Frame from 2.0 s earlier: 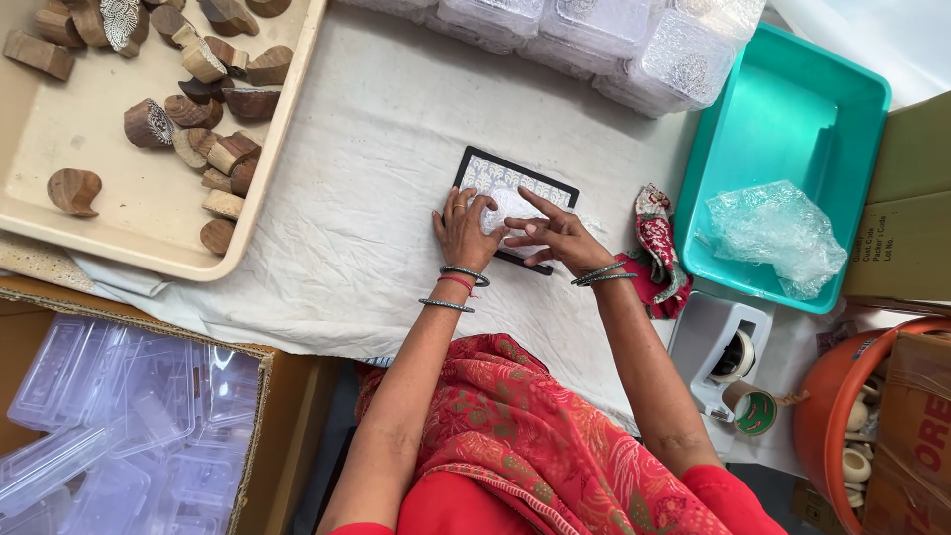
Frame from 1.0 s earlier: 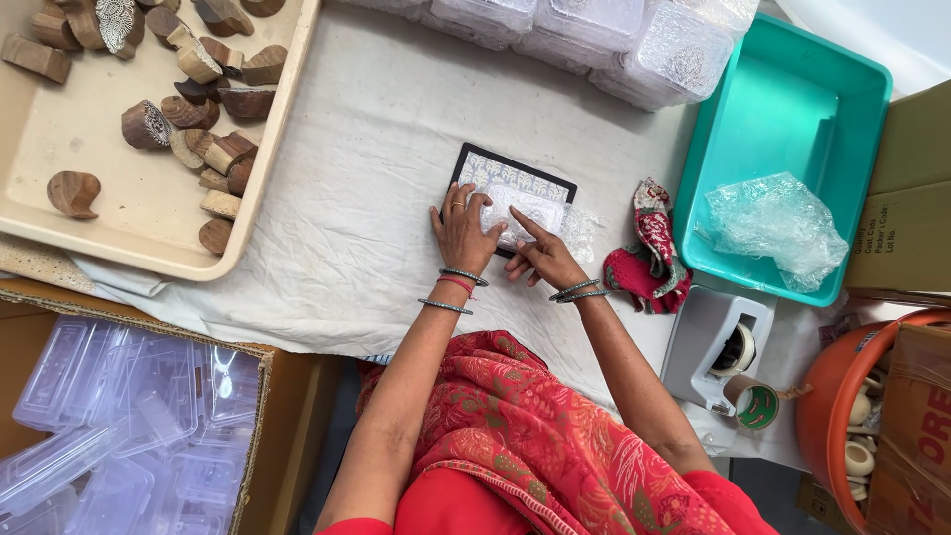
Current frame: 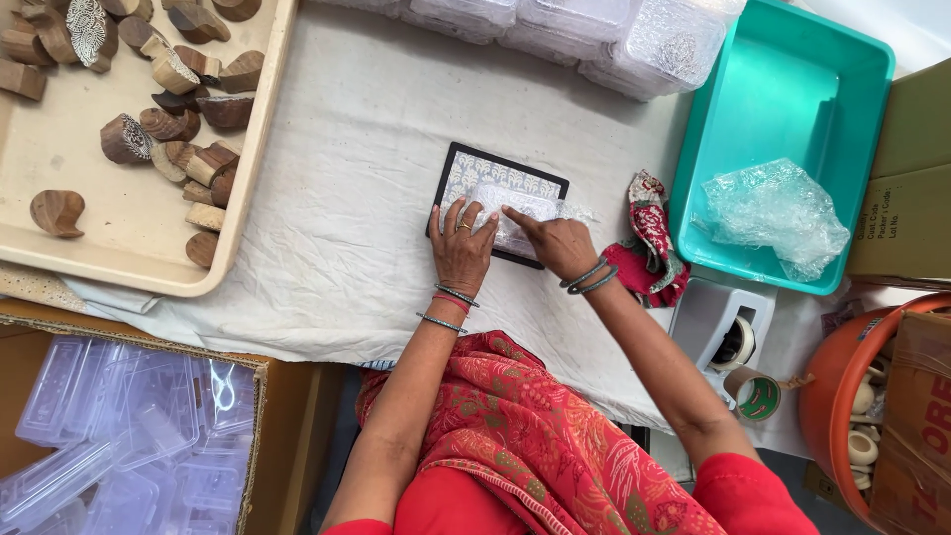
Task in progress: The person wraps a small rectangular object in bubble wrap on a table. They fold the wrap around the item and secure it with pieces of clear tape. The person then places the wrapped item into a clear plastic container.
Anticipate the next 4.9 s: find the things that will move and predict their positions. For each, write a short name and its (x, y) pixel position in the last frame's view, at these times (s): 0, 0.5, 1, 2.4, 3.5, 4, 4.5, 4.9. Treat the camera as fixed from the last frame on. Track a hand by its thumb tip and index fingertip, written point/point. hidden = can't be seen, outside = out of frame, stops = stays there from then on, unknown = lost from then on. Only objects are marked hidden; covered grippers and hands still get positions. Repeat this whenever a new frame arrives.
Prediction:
left hand: (495, 225)/(496, 217) (495, 231)/(498, 221) (494, 230)/(497, 219) (481, 243)/(482, 212) (514, 255)/(515, 231) (520, 250)/(533, 222) (521, 258)/(522, 231) (517, 259)/(520, 230)
right hand: (525, 231)/(506, 203) (574, 190)/(580, 185) (507, 203)/(516, 207) (500, 249)/(502, 212) (537, 259)/(561, 229) (534, 234)/(546, 235) (544, 238)/(574, 192) (542, 233)/(551, 215)

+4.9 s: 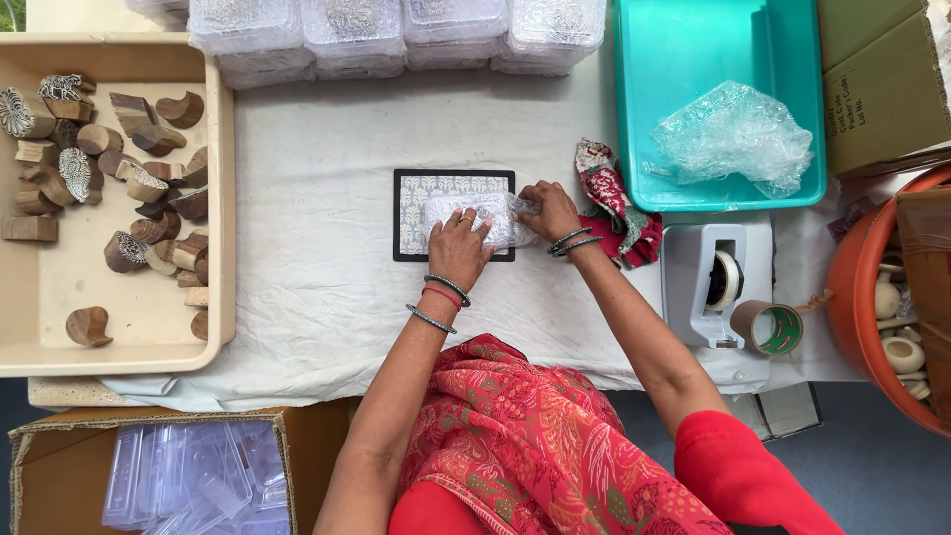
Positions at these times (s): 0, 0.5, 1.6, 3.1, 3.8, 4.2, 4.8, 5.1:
right hand: (516, 219)/(521, 199) (518, 230)/(522, 202) (530, 243)/(552, 193) (515, 221)/(518, 221) (527, 224)/(529, 213) (531, 228)/(517, 219) (510, 225)/(527, 224) (520, 221)/(523, 214)

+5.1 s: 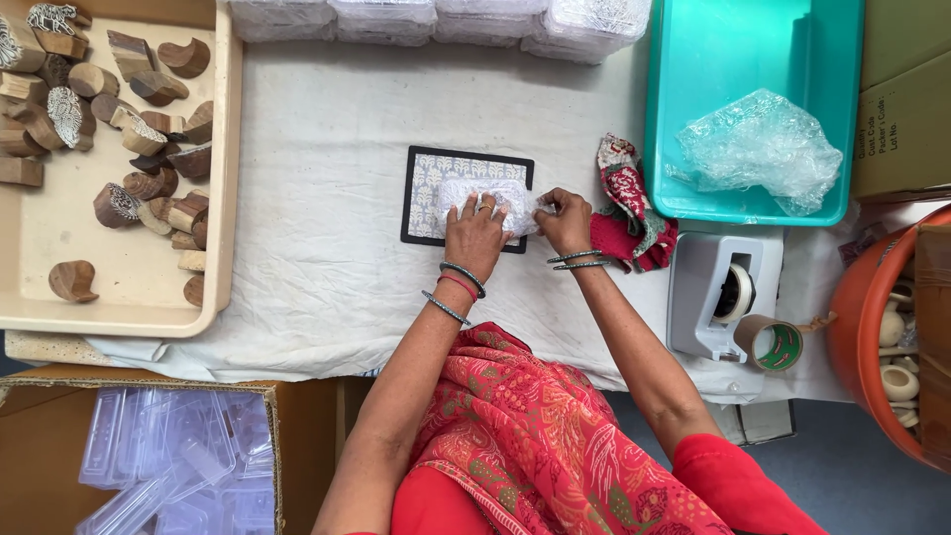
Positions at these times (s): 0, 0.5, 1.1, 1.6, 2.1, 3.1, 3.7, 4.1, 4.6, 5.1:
left hand: (509, 235)/(501, 208) (508, 234)/(502, 207) (504, 216)/(497, 206) (506, 212)/(490, 213) (485, 211)/(482, 207) (490, 228)/(497, 197) (509, 247)/(515, 209) (505, 247)/(509, 208) (511, 265)/(505, 221) (512, 256)/(507, 214)
right hand: (538, 211)/(541, 204) (530, 211)/(532, 196) (516, 247)/(515, 199) (517, 244)/(525, 192) (551, 209)/(547, 199) (515, 226)/(503, 198) (511, 221)/(520, 178) (541, 212)/(537, 187) (519, 223)/(508, 192) (516, 217)/(509, 196)

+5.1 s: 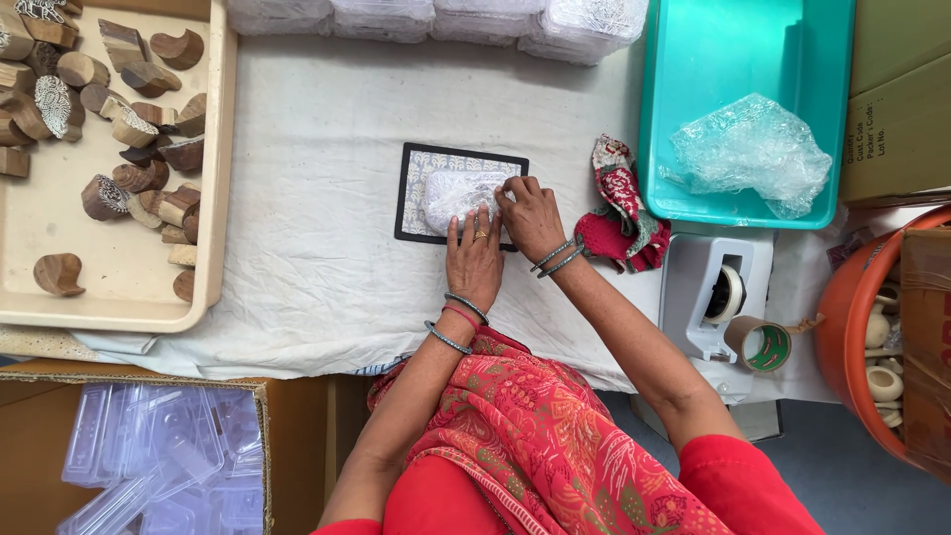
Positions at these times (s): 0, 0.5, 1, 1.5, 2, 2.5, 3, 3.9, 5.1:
right hand: (504, 212)/(497, 192) (497, 186)/(486, 181) (481, 192)/(475, 187) (474, 165)/(474, 162) (467, 173)/(466, 168) (455, 149)/(458, 147) (401, 114)/(421, 119) (468, 162)/(472, 163) (635, 333)/(634, 323)

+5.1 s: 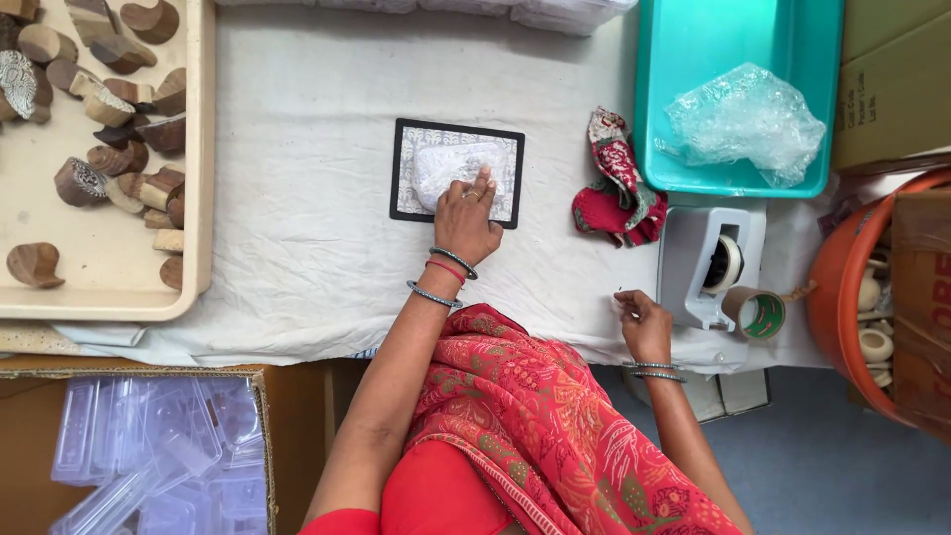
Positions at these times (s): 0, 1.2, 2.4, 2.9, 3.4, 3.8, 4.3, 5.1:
piece of clear tape: hidden hidden hidden (729, 289) (713, 305) (711, 297) (729, 324) (729, 316)
left hand: (492, 225)/(491, 185) (493, 228)/(483, 174) (506, 197)/(492, 184) (510, 214)/(497, 170) (506, 211)/(497, 163) (502, 209)/(493, 162) (500, 209)/(496, 160) (500, 220)/(492, 170)
right hand: (622, 311)/(620, 300) (511, 199)/(491, 172) (451, 167)/(454, 163) (738, 250)/(730, 243) (724, 302)/(717, 304) (714, 302)/(711, 302) (733, 331)/(730, 336) (737, 323)/(740, 322)

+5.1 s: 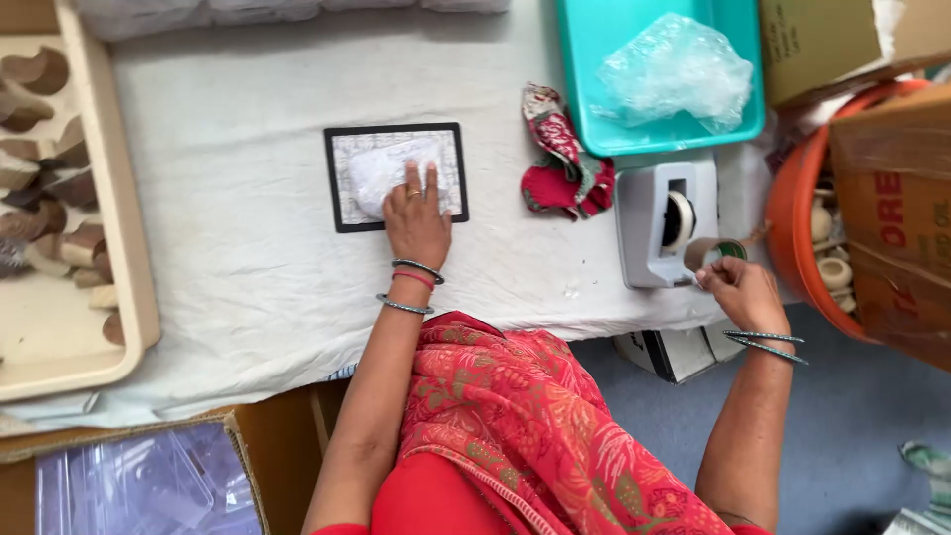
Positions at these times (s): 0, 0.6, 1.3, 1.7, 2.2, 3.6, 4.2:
piece of clear tape: (691, 275) (424, 166) (422, 169) (437, 170) (454, 174) (414, 165) (411, 158)
left hand: (445, 214)/(426, 165) (445, 219)/(429, 172) (440, 218)/(427, 171) (442, 218)/(433, 172) (446, 233)/(434, 187) (455, 219)/(429, 173) (456, 216)/(433, 175)
right hand: (698, 281)/(702, 280) (424, 158)/(432, 158) (423, 164)/(437, 162) (445, 166)/(458, 156) (456, 177)/(471, 170) (434, 164)/(417, 156) (433, 161)/(420, 152)

